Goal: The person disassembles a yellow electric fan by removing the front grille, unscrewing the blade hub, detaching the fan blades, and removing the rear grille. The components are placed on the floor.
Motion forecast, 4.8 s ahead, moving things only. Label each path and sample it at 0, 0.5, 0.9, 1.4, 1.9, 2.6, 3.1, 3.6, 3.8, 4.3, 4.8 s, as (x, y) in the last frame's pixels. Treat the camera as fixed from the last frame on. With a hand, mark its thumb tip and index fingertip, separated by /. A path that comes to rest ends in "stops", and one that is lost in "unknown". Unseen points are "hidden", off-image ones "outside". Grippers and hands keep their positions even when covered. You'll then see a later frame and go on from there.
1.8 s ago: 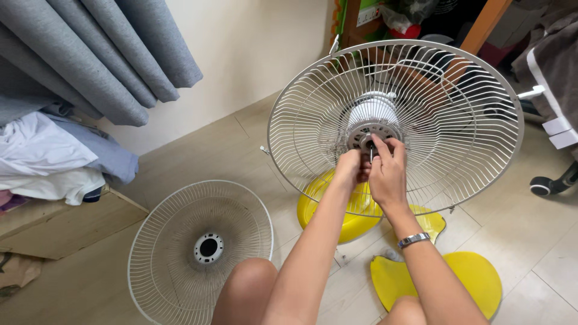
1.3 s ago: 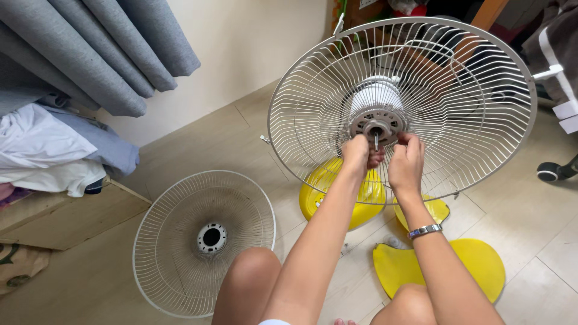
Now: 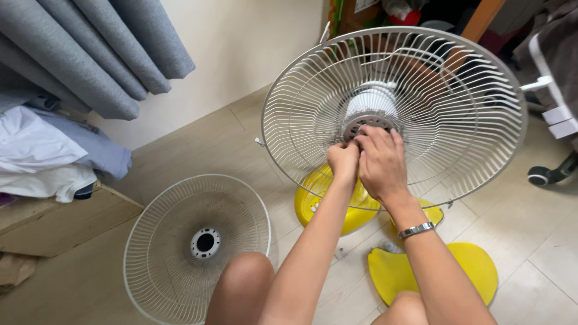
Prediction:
left hand: (355, 140)/(359, 147) (358, 127)/(365, 139) (349, 131)/(355, 143) (363, 136)/(373, 139) (373, 123)/(357, 142) (357, 137)/(365, 142) (359, 125)/(366, 141) (357, 128)/(367, 139) (365, 127)/(369, 139) (353, 127)/(361, 135) (354, 142)/(367, 145)
right hand: (365, 152)/(359, 137) (368, 142)/(382, 137) (368, 145)/(382, 132) (373, 148)/(376, 126) (376, 145)/(379, 127) (370, 148)/(367, 129) (369, 146)/(382, 132) (372, 146)/(389, 126) (373, 144)/(389, 126) (380, 141)/(386, 128) (386, 147)/(387, 127)

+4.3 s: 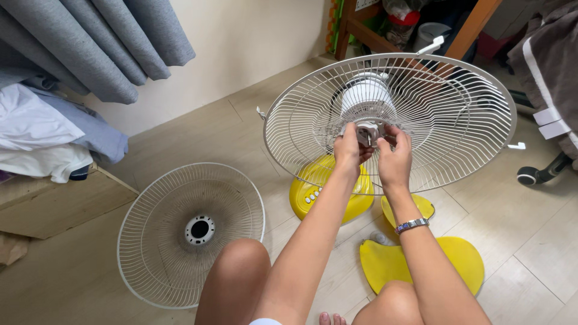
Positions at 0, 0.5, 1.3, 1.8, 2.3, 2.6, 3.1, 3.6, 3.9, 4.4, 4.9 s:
white wire rear fan grille with clips: (379, 127) (378, 129) (361, 128) (356, 124) (342, 125) (342, 125) (342, 125) (342, 125) (342, 125) (342, 125) (363, 153)
white plastic lock nut: (368, 135) (369, 143) (350, 238) (347, 240) (347, 246) (346, 245) (431, 298) outside outside outside hidden
grey blade cap: (380, 238) (380, 238) (380, 238) (380, 238) (372, 219) (370, 214) (459, 305) outside outside outside hidden
left hand: (354, 125)/(360, 134) (355, 139)/(367, 144) (345, 232)/(349, 237) (343, 235)/(341, 237) (343, 239)/(341, 241) (342, 239)/(343, 241) (427, 295)/(424, 293) outside/(435, 318) (436, 321)/(437, 313) (442, 321)/(445, 312) (366, 226)/(364, 226)
right hand: (380, 140)/(386, 127) (385, 145)/(387, 126) (381, 154)/(372, 133) (383, 166)/(369, 148) (358, 229)/(362, 221) (360, 221)/(365, 214) (443, 300)/(456, 299) outside outside outside (393, 207)/(399, 194)

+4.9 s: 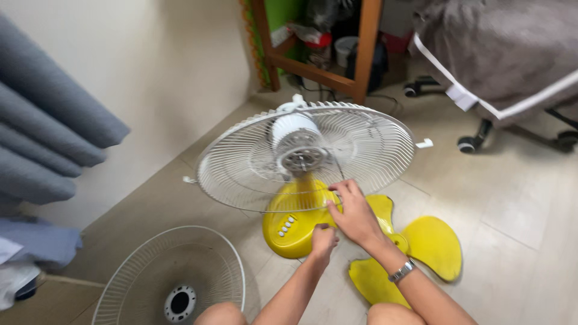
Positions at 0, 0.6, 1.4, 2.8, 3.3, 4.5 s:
white wire rear fan grille with clips: (304, 158) (320, 160) (329, 153) (327, 152) (346, 147) (398, 148)
left hand: (334, 226)/(334, 226) (277, 204)/(271, 199) (265, 200)/(273, 194) (285, 215)/(292, 209) (286, 205)/(294, 200) (324, 219)/(331, 211)
right hand: (331, 204)/(333, 189) (296, 191)/(312, 172) (294, 193)/(310, 167) (286, 195)/(305, 151) (286, 190)/(316, 147) (356, 179)/(368, 143)

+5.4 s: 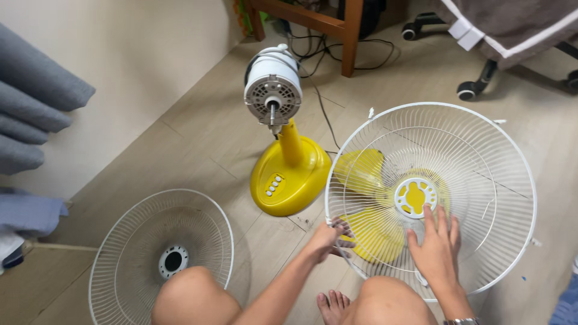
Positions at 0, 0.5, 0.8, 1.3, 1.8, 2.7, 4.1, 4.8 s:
white wire rear fan grille with clips: (422, 198) (322, 233) (286, 232) (188, 259) (178, 262) (186, 253) (175, 252) (175, 252)
left hand: (342, 227)/(347, 224) (252, 228)/(258, 229) (209, 270)/(220, 266) outside/(184, 324) outside/(199, 319) (198, 313)/(207, 324) (263, 104)/(262, 102) (294, 207)/(291, 208)
right hand: (409, 231)/(425, 205) (333, 227)/(323, 204) (277, 235)/(253, 218) (209, 259)/(185, 254) (215, 272)/(195, 262) (219, 246)/(222, 246) (300, 124)/(303, 125) (317, 207)/(313, 202)

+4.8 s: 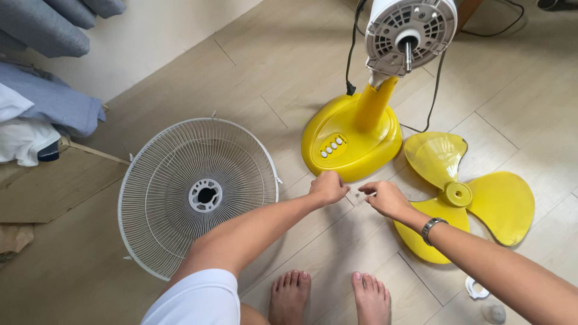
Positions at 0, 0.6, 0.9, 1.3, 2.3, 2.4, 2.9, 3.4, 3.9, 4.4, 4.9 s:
yellow fan stand with white motor: (376, 95) (376, 95) (376, 95) (376, 95) (376, 95) (376, 95) (376, 95) (373, 86) (381, 81) (372, 75) (383, 60)
left hand: (344, 189)/(340, 190) (343, 250)/(346, 247) (332, 202)/(338, 186) (336, 217)/(352, 196) (335, 234)/(354, 220) (336, 235)/(352, 223) (333, 168)/(338, 144) (346, 107)/(336, 82) (331, 104)/(320, 86) (339, 72)/(326, 52) (337, 18)/(338, 16)
right hand: (370, 198)/(366, 189) (361, 248)/(350, 230) (373, 192)/(371, 176) (360, 249)/(356, 226) (405, 232)/(424, 210) (389, 246)/(394, 221) (376, 137)/(386, 121) (353, 81)/(400, 65) (372, 75)/(388, 66) (369, 83)/(379, 62) (433, 58)/(441, 36)

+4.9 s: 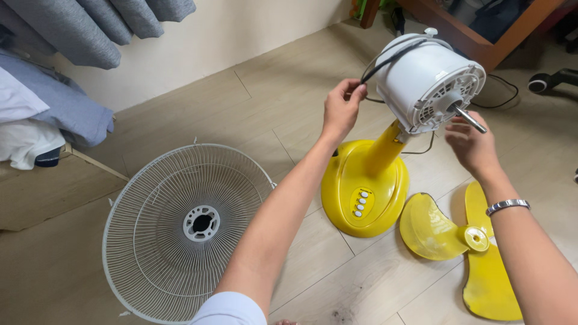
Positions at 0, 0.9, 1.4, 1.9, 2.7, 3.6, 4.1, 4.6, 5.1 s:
left hand: (363, 86)/(364, 84) (373, 163)/(387, 171) (438, 196)/(434, 209) unknown
right hand: (444, 134)/(451, 116) (393, 175)/(379, 171) (474, 213)/(430, 211) unknown

